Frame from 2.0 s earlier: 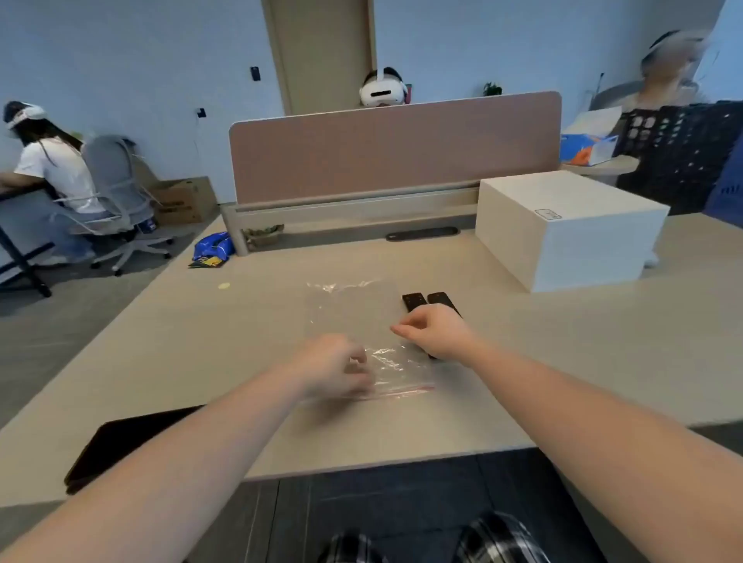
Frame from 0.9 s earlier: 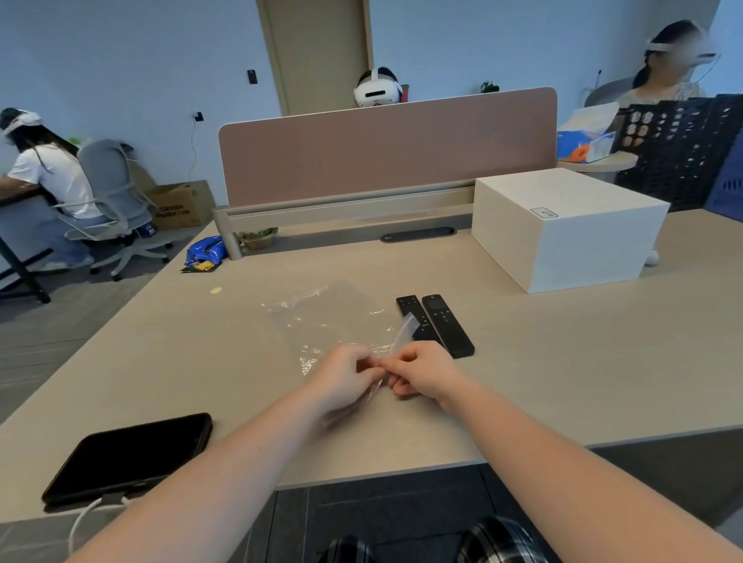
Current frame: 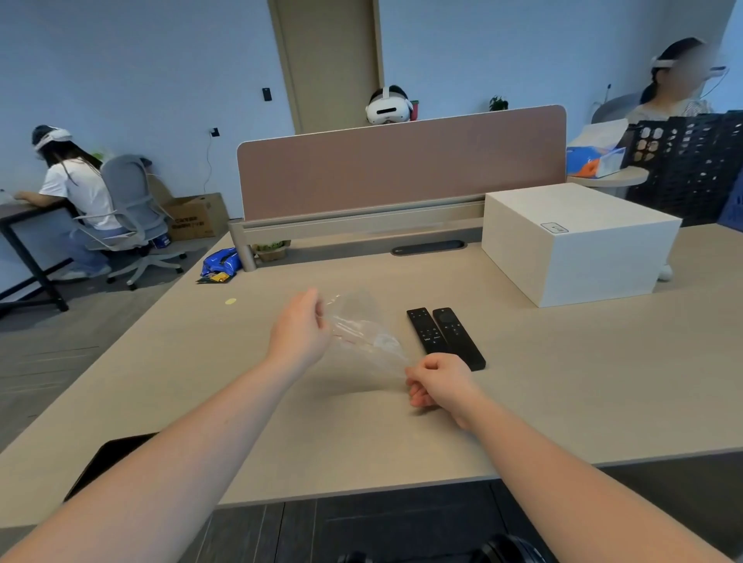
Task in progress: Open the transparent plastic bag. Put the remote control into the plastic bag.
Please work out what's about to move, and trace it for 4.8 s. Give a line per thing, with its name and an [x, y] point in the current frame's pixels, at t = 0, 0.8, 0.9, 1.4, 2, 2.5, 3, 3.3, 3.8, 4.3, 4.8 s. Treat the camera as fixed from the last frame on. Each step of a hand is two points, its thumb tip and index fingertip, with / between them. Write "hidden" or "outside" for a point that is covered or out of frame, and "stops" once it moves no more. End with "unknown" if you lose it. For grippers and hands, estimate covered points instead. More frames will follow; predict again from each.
transparent plastic zip bag: [358, 340] [360, 347] [359, 347] [358, 335] [356, 320] [365, 324] [361, 325] [364, 326] stops
black remote control: [427, 332] [427, 332] [426, 337] [433, 288] [394, 333] [375, 337] [350, 324] [343, 311] [344, 311] [346, 317] [337, 313]
black remote control: [459, 338] [459, 338] [459, 338] [459, 338] [459, 338] [459, 338] [459, 338] [459, 338] [461, 322] [446, 300] [387, 323]
left hand: [319, 319]/[321, 316] [333, 369]/[353, 326] [333, 374]/[354, 329] [345, 366]/[353, 325] [345, 331]/[341, 286] [367, 339]/[373, 299] [356, 352]/[364, 317] [354, 352]/[366, 314] [357, 347]/[374, 303] [367, 356]/[367, 300] [359, 352]/[371, 299]
right hand: [408, 370]/[411, 384] [431, 363]/[451, 359] [431, 358]/[451, 359] [451, 313]/[465, 298] [412, 344]/[414, 337] [378, 356]/[395, 366] [371, 353]/[377, 351] [382, 355]/[369, 348] [471, 345]/[479, 331] [450, 327]/[446, 309] [400, 343]/[405, 336]

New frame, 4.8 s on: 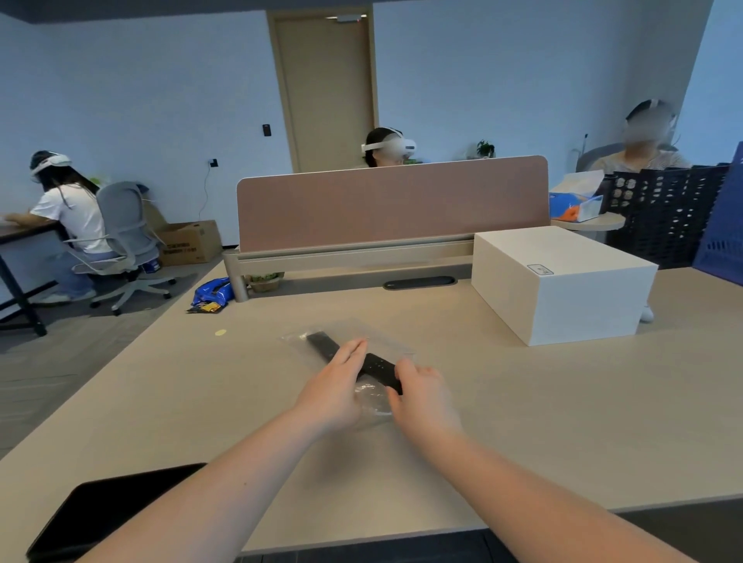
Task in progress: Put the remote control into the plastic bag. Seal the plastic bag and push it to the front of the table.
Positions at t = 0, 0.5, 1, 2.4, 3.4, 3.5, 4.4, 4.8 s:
transparent plastic zip bag: [358, 367] [347, 363] [345, 362] [333, 361] [332, 364] [333, 364] [349, 370] [353, 373]
black remote control: [332, 353] [328, 349] [325, 346] [319, 354] [316, 356] [316, 356] [333, 364] [334, 365]
black remote control: [383, 370] [361, 356] [344, 339] [330, 350] [329, 351] [331, 350] [353, 358] [356, 358]
left hand: [351, 389]/[364, 335] [337, 389]/[353, 338] [345, 391]/[363, 361] [310, 397]/[305, 405] [297, 405]/[298, 416] [296, 406]/[297, 416] [308, 430]/[305, 428] [306, 439]/[300, 445]
right hand: [392, 381]/[398, 374] [384, 381]/[385, 380] [401, 371]/[390, 367] [349, 405]/[348, 410] [329, 413]/[339, 419] [332, 414]/[341, 420] [463, 418]/[447, 413] [459, 404]/[449, 397]

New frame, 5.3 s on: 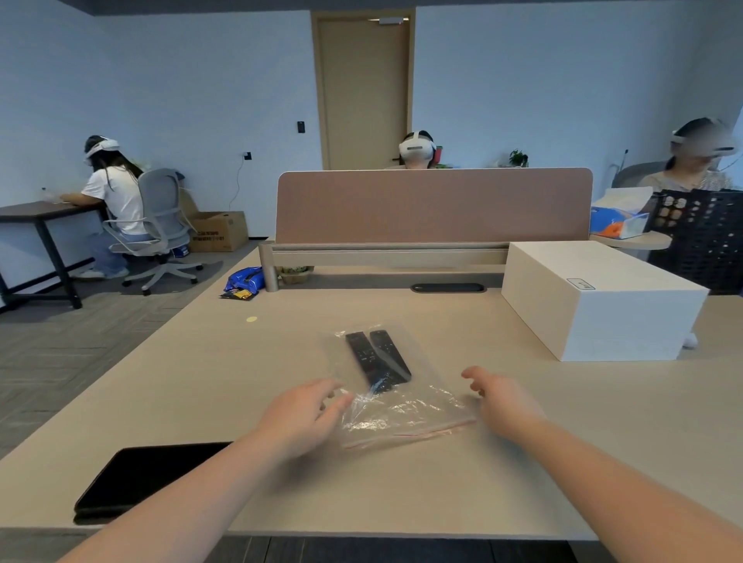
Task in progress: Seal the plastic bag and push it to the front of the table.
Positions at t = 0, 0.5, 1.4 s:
transparent plastic zip bag: [389, 385] [393, 370] [476, 319]
black remote control: [369, 361] [375, 348] [467, 305]
black remote control: [390, 355] [398, 348] [485, 308]
left hand: [356, 393]/[347, 378] [388, 382]/[380, 353] [478, 334]/[466, 310]
right hand: [481, 395]/[462, 370] [428, 378]/[424, 353] [518, 330]/[506, 323]

